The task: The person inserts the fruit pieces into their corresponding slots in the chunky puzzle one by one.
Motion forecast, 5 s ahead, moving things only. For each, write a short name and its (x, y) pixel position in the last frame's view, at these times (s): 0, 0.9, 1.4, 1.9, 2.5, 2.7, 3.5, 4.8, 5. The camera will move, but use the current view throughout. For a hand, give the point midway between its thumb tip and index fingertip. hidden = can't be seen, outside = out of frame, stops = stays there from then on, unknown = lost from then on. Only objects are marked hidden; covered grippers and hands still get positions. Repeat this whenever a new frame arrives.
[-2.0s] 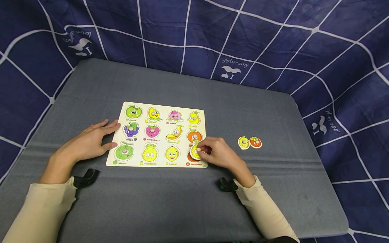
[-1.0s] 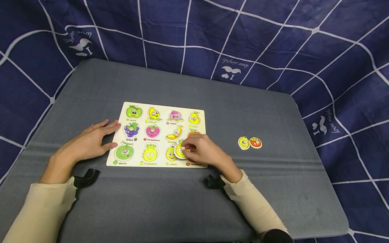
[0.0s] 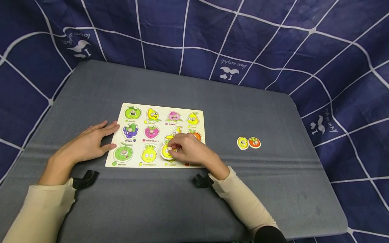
yellow pineapple puzzle piece: (168, 152) (153, 153) (148, 155) stops
right hand: (167, 152) (152, 153) (146, 155) (147, 155) (146, 155) (146, 155) (157, 155) (193, 148) (201, 145)

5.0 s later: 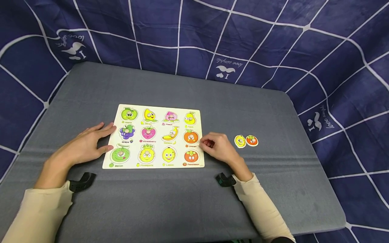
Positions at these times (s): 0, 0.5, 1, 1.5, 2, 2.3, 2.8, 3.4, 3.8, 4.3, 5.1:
yellow lemon puzzle piece: (240, 141) (240, 141) (240, 141) (240, 141) (240, 141) (240, 141) (239, 141) (233, 141) (230, 142) (225, 143) (215, 145)
right hand: (198, 145) (214, 141) (224, 140) (236, 139) (241, 141) (240, 141) (240, 142) (233, 143) (230, 144) (224, 145) (214, 147)

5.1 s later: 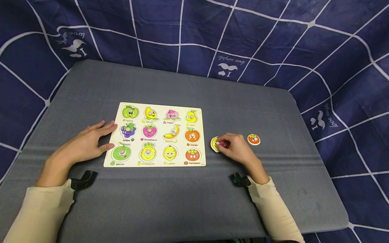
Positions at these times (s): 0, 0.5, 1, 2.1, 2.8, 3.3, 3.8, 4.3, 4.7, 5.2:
yellow lemon puzzle piece: (216, 144) (210, 144) (206, 144) (188, 146) (173, 151) stops
right hand: (215, 146) (209, 145) (204, 146) (186, 148) (170, 153) (166, 155) (167, 155) (167, 155) (168, 155) (179, 153)

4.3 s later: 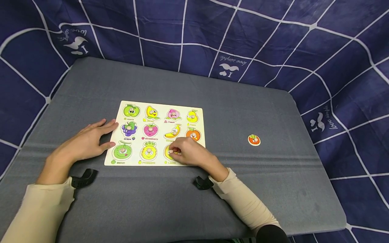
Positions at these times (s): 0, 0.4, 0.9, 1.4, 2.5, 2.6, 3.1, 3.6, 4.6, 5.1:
right hand: (168, 154) (169, 154) (180, 152) (190, 149) (220, 140) (222, 139) (236, 137) (247, 137) (257, 141) (256, 142)

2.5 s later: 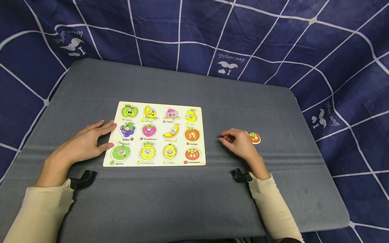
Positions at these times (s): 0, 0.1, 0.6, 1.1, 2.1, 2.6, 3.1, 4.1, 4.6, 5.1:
orange-red persimmon puzzle piece: (255, 138) (255, 138) hidden hidden (253, 138) (254, 138) (250, 138) (234, 140) (226, 142) (219, 145)
right hand: (219, 139) (222, 139) (235, 136) (246, 135) (257, 140) (256, 140) (253, 139) (236, 142) (227, 145) (220, 148)

